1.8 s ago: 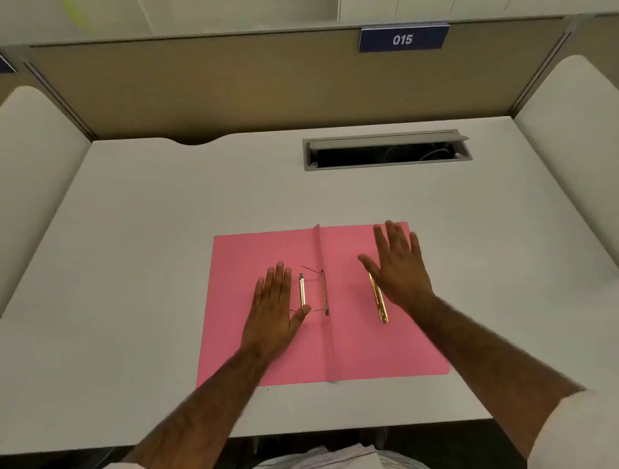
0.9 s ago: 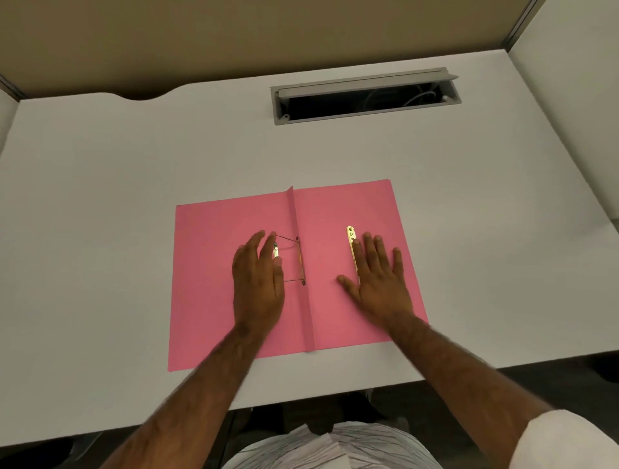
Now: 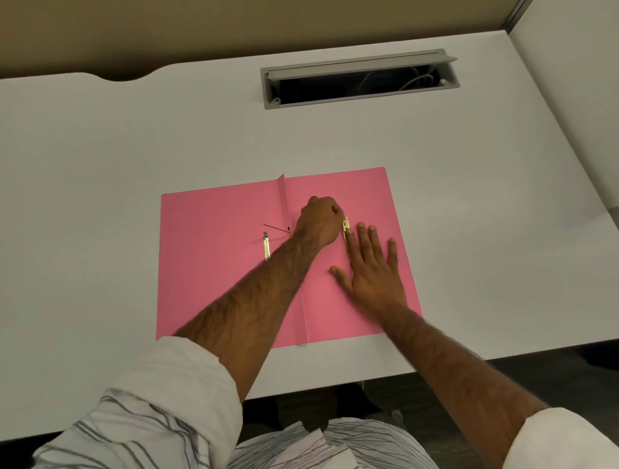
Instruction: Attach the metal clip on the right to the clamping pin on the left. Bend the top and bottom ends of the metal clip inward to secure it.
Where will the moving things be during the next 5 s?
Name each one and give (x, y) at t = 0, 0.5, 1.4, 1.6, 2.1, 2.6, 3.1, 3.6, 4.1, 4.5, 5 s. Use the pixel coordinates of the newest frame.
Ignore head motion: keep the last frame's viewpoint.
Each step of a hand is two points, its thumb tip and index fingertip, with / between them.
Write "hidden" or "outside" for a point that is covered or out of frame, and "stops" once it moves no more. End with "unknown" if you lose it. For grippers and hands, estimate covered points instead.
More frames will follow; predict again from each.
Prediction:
gold metal clip bar: (347, 243) (327, 233) (258, 247) (259, 247) (263, 244) (264, 242) (269, 245) (272, 244) (283, 250) (290, 247) (297, 252)
left hand: (338, 213)/(338, 214) (321, 214)/(321, 214) (259, 239)/(262, 238) (262, 239)/(264, 239) (268, 235)/(266, 215) (269, 238)/(273, 221) (274, 238)/(274, 232) (275, 235)/(269, 233) (286, 240)/(281, 241) (288, 249)/(292, 244) (295, 263)/(289, 228)
right hand: (334, 267)/(353, 230) (335, 251)/(335, 230) (272, 230)/(270, 223) (274, 228)/(271, 227) (288, 236)/(281, 232) (283, 268)/(277, 264) (286, 265)/(272, 259) (290, 260)/(282, 255) (289, 257)/(293, 239) (294, 252)/(296, 230) (307, 252)/(302, 249)

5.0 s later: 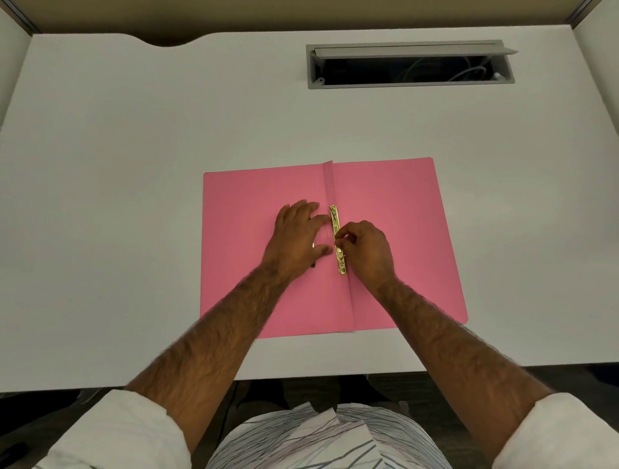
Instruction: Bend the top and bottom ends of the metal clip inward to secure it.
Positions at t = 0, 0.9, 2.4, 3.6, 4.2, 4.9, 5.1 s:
left hand: (330, 249)/(325, 214) (341, 266)/(330, 227) (343, 273)/(329, 203) (336, 273)/(331, 203) (342, 244)/(331, 201) (343, 248)/(323, 205) (341, 250)/(328, 207)
right hand: (342, 240)/(338, 237) (339, 242)/(343, 239) (345, 266)/(342, 262) (343, 278)/(345, 274) (355, 283)/(352, 277) (335, 213)/(334, 214) (340, 212)/(340, 210)

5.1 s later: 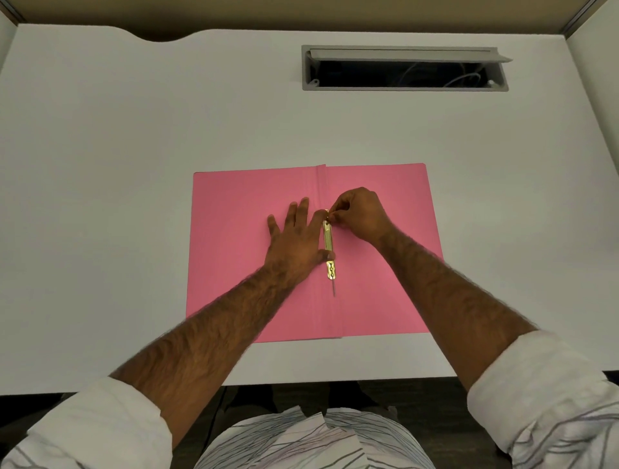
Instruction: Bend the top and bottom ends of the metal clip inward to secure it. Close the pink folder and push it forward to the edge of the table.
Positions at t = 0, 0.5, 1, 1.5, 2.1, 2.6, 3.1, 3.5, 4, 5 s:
pink folder: (317, 250) (317, 250) (317, 250) (317, 250) (317, 250) (317, 250) (316, 224) (316, 223) (321, 215) (398, 213)
gold metal clip bar: (329, 244) (329, 243) (329, 244) (330, 245) (324, 216) (324, 216) (324, 216) (324, 216) (324, 216) hidden
left hand: (332, 255)/(320, 210) (331, 255)/(328, 221) (331, 255)/(328, 222) (331, 254)/(328, 221) (326, 233)/(324, 201) (276, 190)/(272, 175) (203, 166)/(201, 137) (187, 111)/(194, 123) (139, 105)/(209, 134) (365, 217)/(343, 188)
right hand: (331, 216)/(332, 214) (333, 212)/(332, 210) (334, 207)/(329, 208) (327, 207)/(327, 203) (345, 236)/(361, 206) (328, 241)/(333, 207) (327, 239)/(332, 206) (327, 240)/(333, 206) (362, 203)/(362, 179) (476, 190)/(439, 193)

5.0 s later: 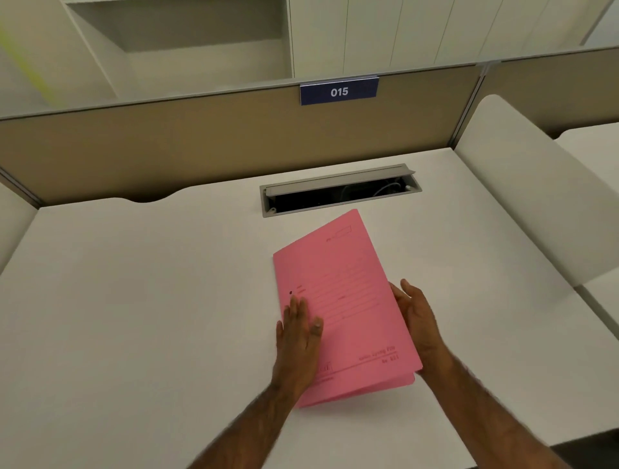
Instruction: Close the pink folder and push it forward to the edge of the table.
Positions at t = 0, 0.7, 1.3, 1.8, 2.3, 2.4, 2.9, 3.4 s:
pink folder: (343, 309) (334, 317) (307, 296) (212, 233) (211, 224) (211, 223) (215, 223) (216, 225)
left hand: (316, 319)/(299, 295) (316, 348)/(278, 327) (267, 319)/(265, 309) (175, 265)/(173, 256) (176, 246)/(176, 241) (176, 248)/(177, 242) (196, 253)/(181, 238) (206, 255)/(185, 237)
right hand: (396, 281)/(370, 288) (382, 344)/(395, 322) (359, 322)/(379, 302) (272, 255)/(278, 239) (258, 236)/(259, 227) (257, 235)/(256, 226) (252, 235)/(259, 229) (237, 247)/(254, 225)

